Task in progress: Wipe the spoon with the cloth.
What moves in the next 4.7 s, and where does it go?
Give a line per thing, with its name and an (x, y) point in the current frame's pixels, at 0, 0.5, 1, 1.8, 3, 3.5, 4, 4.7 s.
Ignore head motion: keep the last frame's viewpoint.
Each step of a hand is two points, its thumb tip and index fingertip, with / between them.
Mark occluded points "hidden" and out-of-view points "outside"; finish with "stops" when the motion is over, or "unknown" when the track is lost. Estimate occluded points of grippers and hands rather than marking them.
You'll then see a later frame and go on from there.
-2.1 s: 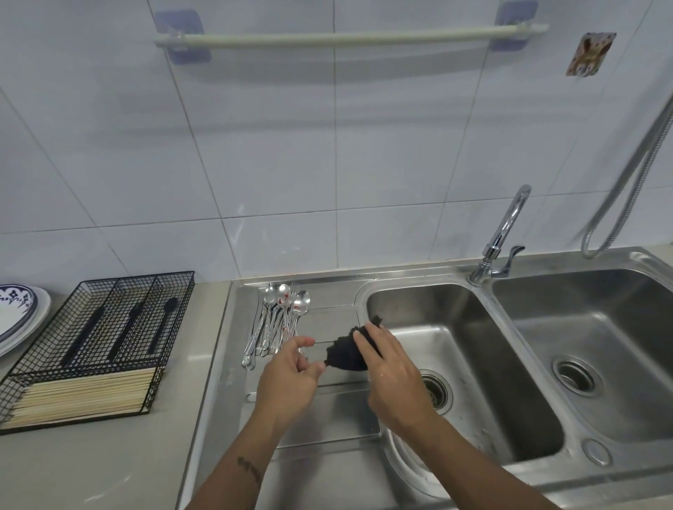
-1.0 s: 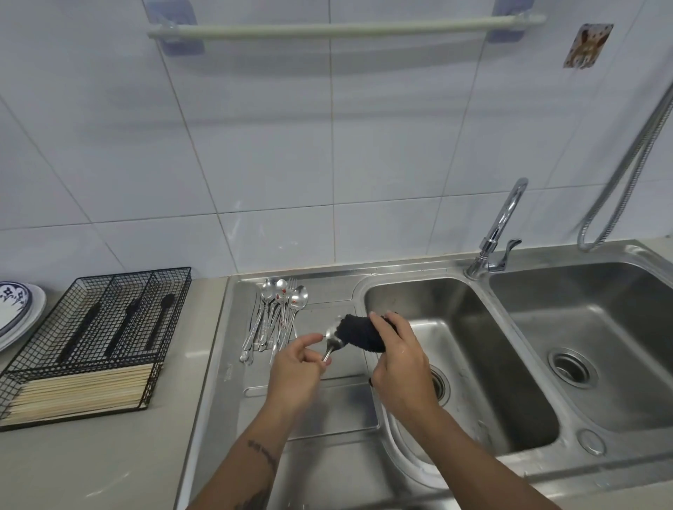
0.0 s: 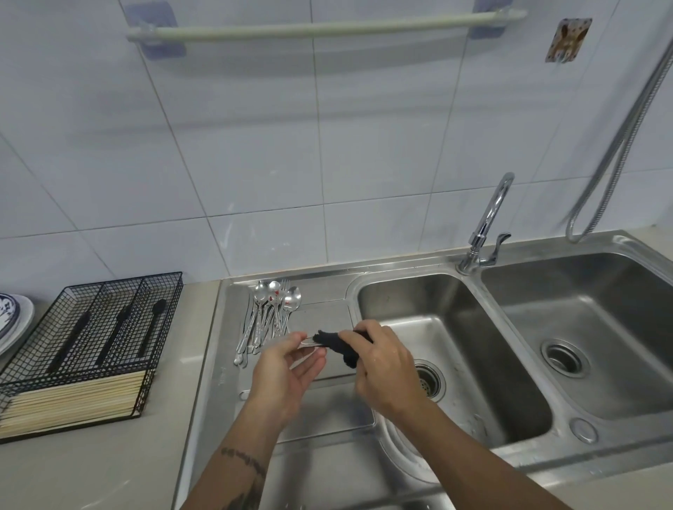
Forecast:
black cloth: (338, 345) (323, 343) (330, 347) (327, 341) (327, 371) (303, 368) (252, 361) (243, 348)
metal spoon: (312, 345) (304, 354) (304, 355) (303, 346) (296, 374) (270, 363) (200, 385) (137, 330)
left hand: (305, 340)/(309, 338) (305, 348)/(313, 338) (301, 346)/(307, 333) (287, 330)/(292, 337) (279, 358)/(284, 365) (274, 367)/(274, 362) (186, 360)/(191, 361) (139, 315)/(134, 321)
right hand: (362, 362)/(343, 336) (358, 374)/(334, 336) (359, 383)/(337, 338) (365, 380)/(339, 331) (364, 408)/(334, 365) (339, 401)/(309, 357) (285, 393)/(259, 355) (264, 394)/(251, 345)

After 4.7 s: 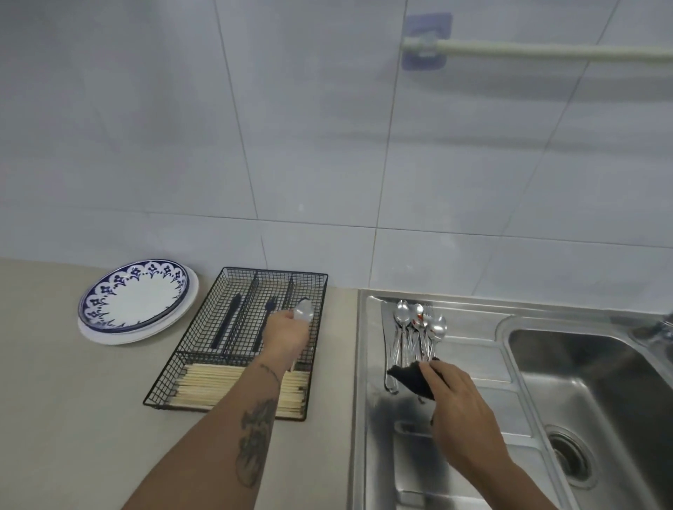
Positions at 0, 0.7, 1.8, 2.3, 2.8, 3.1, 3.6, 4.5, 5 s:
black cloth: (411, 378) (457, 379) (478, 393) (489, 403) (472, 389) (479, 398) (500, 385) (467, 397) (460, 396)
metal spoon: (432, 343) (432, 343) (437, 352) (445, 371) (438, 384) (454, 409) (454, 401) (445, 413) (432, 404)
left hand: (308, 315)/(306, 321) (338, 330)/(345, 311) (436, 383)/(431, 361) (440, 387)/(427, 369) (446, 411)/(440, 401) (452, 409)/(449, 395) (447, 406)/(450, 398) (438, 411)/(447, 420) (421, 408)/(436, 416)
right hand: (435, 435)/(422, 376) (481, 415)/(466, 371) (491, 453)/(471, 404) (518, 448)/(489, 413) (499, 429)/(477, 394) (511, 455)/(484, 411) (524, 432)/(502, 381) (504, 469)/(478, 402) (492, 469)/(473, 400)

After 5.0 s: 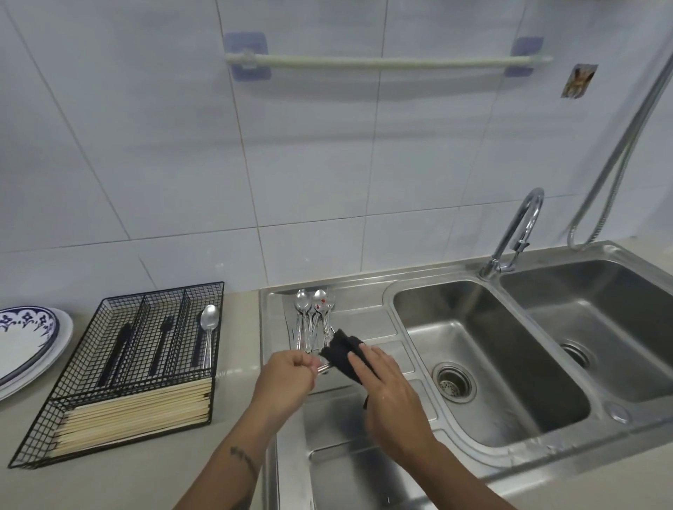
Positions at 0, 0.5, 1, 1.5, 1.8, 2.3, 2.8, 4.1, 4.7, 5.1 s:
black cloth: (343, 352) (359, 341) (354, 351) (369, 350) (354, 357) (346, 367) (377, 344) (342, 349) (354, 352) (334, 349)
metal spoon: (325, 367) (324, 355) (335, 352) (341, 363) (335, 364) (332, 378) (332, 380) (310, 339) (312, 345) (307, 338)
left hand: (310, 371)/(322, 373) (305, 363)/(321, 363) (319, 354)/(333, 350) (322, 367)/(334, 366) (320, 367)/(332, 366) (323, 393)/(334, 386) (316, 385)/(328, 394) (327, 356)/(329, 348) (324, 351)/(331, 343) (322, 341)/(326, 338)
right hand: (375, 403)/(352, 352) (388, 388)/(373, 340) (373, 367)/(359, 322) (377, 369)/(364, 334) (356, 372)/(352, 332) (362, 388)/(341, 343) (375, 348)/(383, 335) (360, 372)/(343, 331) (367, 369)/(347, 338) (350, 384)/(334, 341)

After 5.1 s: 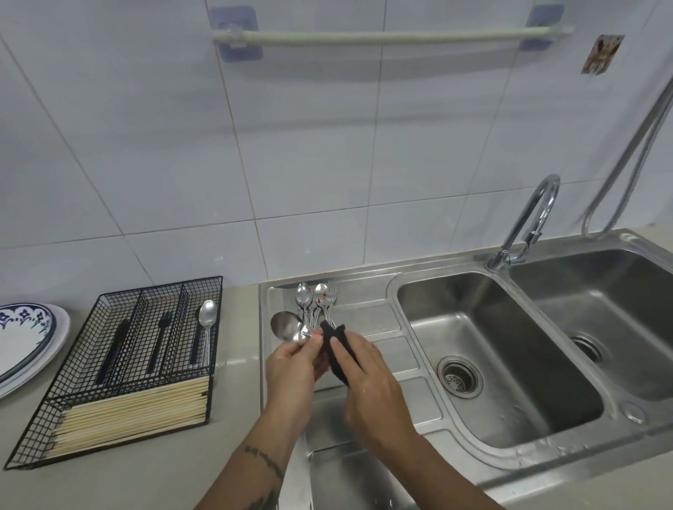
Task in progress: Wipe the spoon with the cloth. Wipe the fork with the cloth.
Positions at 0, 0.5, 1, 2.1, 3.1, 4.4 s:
black cloth: (334, 348) (350, 349) (335, 354) (298, 344) (364, 335) (357, 337)
metal spoon: (306, 338) (313, 352) (305, 352) (196, 331) stops
left hand: (322, 340)/(325, 336) (303, 356)/(315, 347) (301, 351)/(310, 348) (198, 325)/(203, 325) (311, 329)/(310, 333) (277, 331)/(283, 336)
right hand: (351, 385)/(334, 340) (369, 389)/(349, 337) (358, 391)/(334, 344) (317, 391)/(296, 337) (382, 359)/(367, 326) (376, 357)/(359, 324)

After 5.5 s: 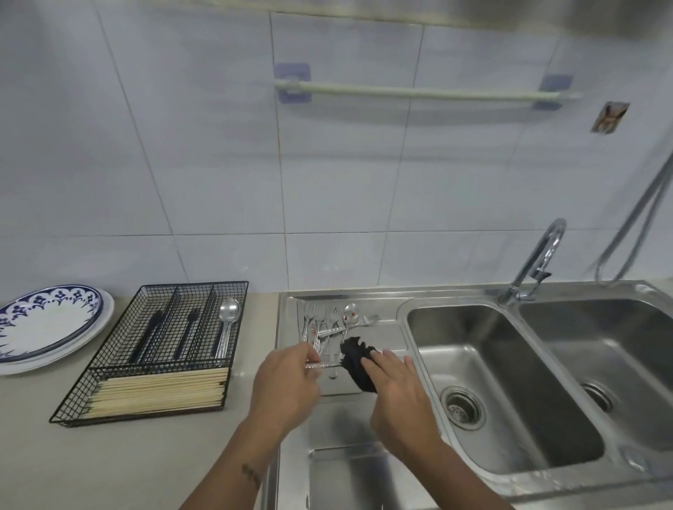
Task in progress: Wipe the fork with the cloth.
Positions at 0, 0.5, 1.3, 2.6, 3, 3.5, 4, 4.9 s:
black cloth: (356, 362) (382, 352) (346, 363) (363, 361) (401, 335) (364, 361) (393, 359) (388, 369)
metal spoon: (327, 365) (342, 375) (325, 368) (342, 375) (353, 371) (345, 382) (355, 388) (347, 384)
left hand: (318, 360)/(321, 356) (317, 373)/(321, 370) (319, 365)/(321, 363) (337, 370)/(341, 366) (332, 372)/(335, 373) (328, 379)/(333, 392) (334, 390)/(338, 405) (347, 401)/(356, 399)
right hand: (386, 411)/(366, 365) (415, 379)/(397, 338) (366, 395)/(351, 361) (387, 421)/(370, 367) (418, 371)/(411, 329) (390, 419)/(369, 366) (419, 407)/(404, 355) (406, 393)/(397, 354)

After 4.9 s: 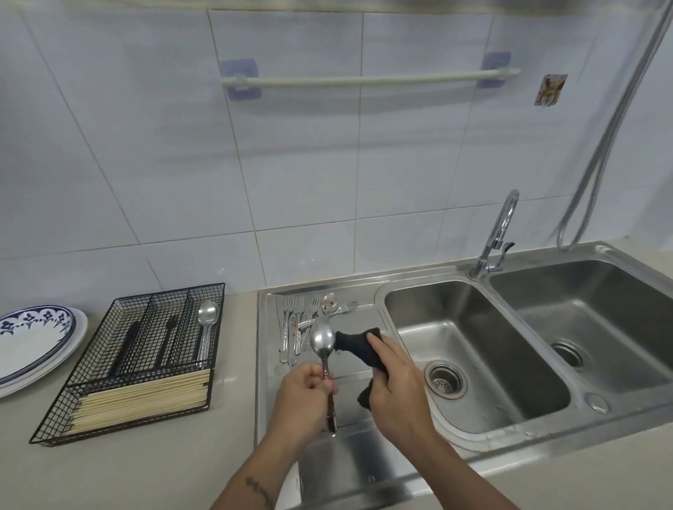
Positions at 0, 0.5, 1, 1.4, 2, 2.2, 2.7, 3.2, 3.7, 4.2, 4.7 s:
black cloth: (361, 348) (349, 376) (360, 376) (362, 380) (359, 360) (370, 363) (342, 353) (330, 335) (318, 349) (334, 354) (319, 328)
metal spoon: (325, 368) (305, 375) (319, 377) (331, 386) (333, 365) (343, 368) (324, 362) (310, 344) (304, 348) (302, 344) (302, 341)
left hand: (325, 384)/(333, 381) (320, 385)/(321, 378) (316, 368)/(321, 373) (314, 383)/(319, 372) (322, 361)/(318, 349) (326, 378)/(333, 361) (307, 359)/(316, 352) (293, 348)/(299, 341) (290, 350)/(297, 343) (279, 347)/(288, 339) (285, 348)/(291, 339)
right hand: (380, 369)/(368, 333) (370, 401)/(358, 359) (382, 393)/(367, 370) (386, 420)/(367, 378) (386, 389)/(362, 359) (399, 391)/(376, 360) (374, 391)/(347, 359) (355, 384)/(333, 340) (328, 370)/(311, 336) (345, 370)/(329, 336) (337, 365)/(315, 331)

